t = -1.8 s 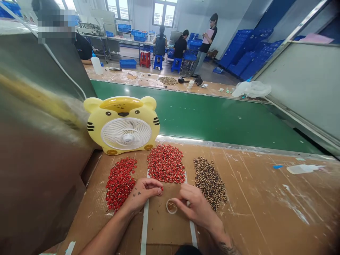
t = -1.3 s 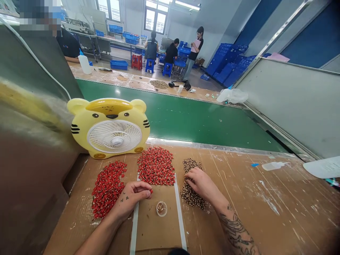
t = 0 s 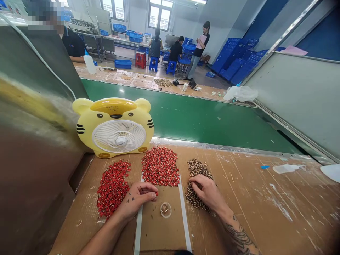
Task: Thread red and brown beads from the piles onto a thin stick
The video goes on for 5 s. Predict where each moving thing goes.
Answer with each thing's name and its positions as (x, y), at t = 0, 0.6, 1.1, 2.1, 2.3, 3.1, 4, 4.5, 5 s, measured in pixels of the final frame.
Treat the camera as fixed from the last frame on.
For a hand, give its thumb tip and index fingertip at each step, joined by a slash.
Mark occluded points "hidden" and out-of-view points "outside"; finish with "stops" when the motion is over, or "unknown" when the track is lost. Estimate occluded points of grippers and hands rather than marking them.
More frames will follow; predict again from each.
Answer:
thin wooden stick: hidden (162, 190) hidden hidden hidden hidden hidden (174, 197) (166, 205)
right hand: (193, 182)/(189, 183) (171, 195)/(166, 193) (161, 197)/(158, 195) (164, 193)/(160, 196) (163, 194)/(159, 198) (159, 196)/(154, 198) (165, 191)/(162, 186) (178, 200)/(175, 200) (169, 200)/(170, 206)

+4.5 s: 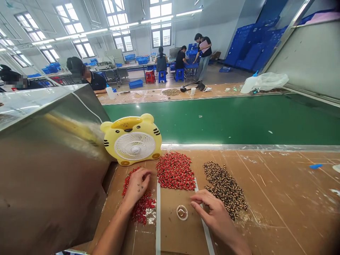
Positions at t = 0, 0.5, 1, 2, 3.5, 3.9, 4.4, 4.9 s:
thin wooden stick: (189, 199) (182, 207) (183, 210) (184, 206) (178, 200) (196, 193) hidden hidden
left hand: (150, 176)/(155, 174) (150, 190)/(153, 194) (159, 190)/(162, 193) (168, 196)/(169, 194) (170, 198)/(170, 197) (169, 197)/(169, 194) (168, 194)/(169, 192) (168, 194)/(168, 192)
right hand: (193, 202)/(190, 203) (184, 202)/(186, 208) (186, 210)/(187, 215) (188, 205)/(190, 212) (184, 199)/(186, 206) (200, 194)/(202, 199) (212, 184)/(208, 187) (206, 182)/(204, 185)

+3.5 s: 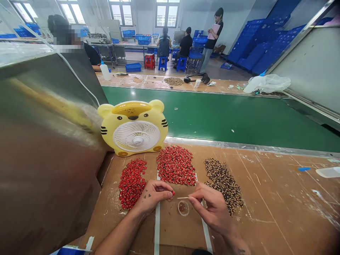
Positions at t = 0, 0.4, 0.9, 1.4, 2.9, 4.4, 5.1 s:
thin wooden stick: (183, 198) (199, 190) hidden hidden hidden hidden (183, 208)
left hand: (174, 195)/(173, 193) (172, 193)/(171, 189) (172, 191)/(172, 188) (173, 190)/(172, 188) (173, 191)/(173, 190) (150, 189)/(153, 194) (161, 187)/(166, 190)
right hand: (191, 198)/(192, 205) (203, 191)/(204, 196) (212, 180)/(208, 182) (208, 178)/(205, 181) (175, 190)/(173, 191) (181, 200)/(183, 205) (187, 204)/(189, 211)

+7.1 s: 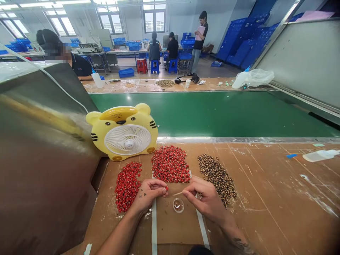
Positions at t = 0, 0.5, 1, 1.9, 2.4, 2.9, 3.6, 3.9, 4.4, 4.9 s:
thin wooden stick: (178, 193) hidden hidden hidden hidden hidden (176, 200) stops
left hand: (167, 190)/(166, 187) (167, 191)/(166, 189) (166, 189)/(166, 188) (166, 191)/(167, 188) (166, 191)/(166, 190) (154, 172)/(156, 169) (139, 183)/(141, 184) (139, 184)/(142, 188) (159, 186)/(161, 188) (168, 197)/(170, 195)
right hand: (183, 191)/(185, 198) (206, 178)/(202, 179) (200, 176)/(198, 179) (167, 191)/(164, 193) (168, 190)/(167, 192) (177, 185)/(175, 181) (177, 199)/(176, 197) (178, 199)/(181, 204) (179, 201)/(182, 207) (179, 200)/(183, 208)

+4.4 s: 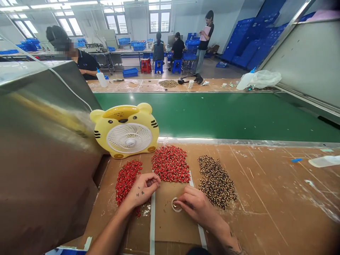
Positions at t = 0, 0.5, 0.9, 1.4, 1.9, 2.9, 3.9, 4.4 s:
thin wooden stick: (175, 203) (176, 202) (175, 203) (175, 191) (173, 190) hidden hidden hidden
red bead: hidden (167, 194) (166, 192) (167, 191) (167, 191) (166, 187) (164, 185) (163, 185)
left hand: (159, 184)/(161, 187) (167, 196)/(169, 193) (167, 195)/(167, 190) (168, 192)/(169, 189) (167, 193)/(168, 190) (166, 188)/(166, 186) (163, 187)/(165, 186) (163, 186)/(164, 185)
right hand: (178, 200)/(181, 206) (178, 199)/(182, 207) (177, 199)/(184, 208) (182, 190)/(184, 197) (179, 189)/(182, 197) (203, 178)/(200, 184) (165, 187)/(166, 188) (165, 186)/(162, 186)

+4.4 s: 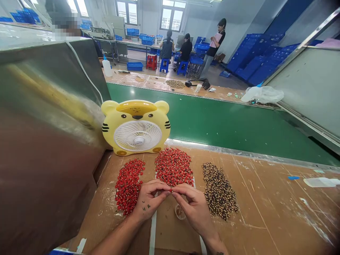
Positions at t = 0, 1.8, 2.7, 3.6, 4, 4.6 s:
thin wooden stick: hidden (181, 208) (181, 208) (180, 207) (180, 208) (185, 195)
left hand: (171, 192)/(173, 192) (148, 188)/(151, 193) (172, 188)/(173, 189) (173, 198)/(174, 189) (173, 195)/(173, 191) (176, 197)/(176, 194)
right hand: (174, 193)/(170, 192) (183, 202)/(182, 206) (185, 209)/(187, 217) (183, 208)/(183, 214) (182, 208)/(183, 214) (193, 195)/(190, 200)

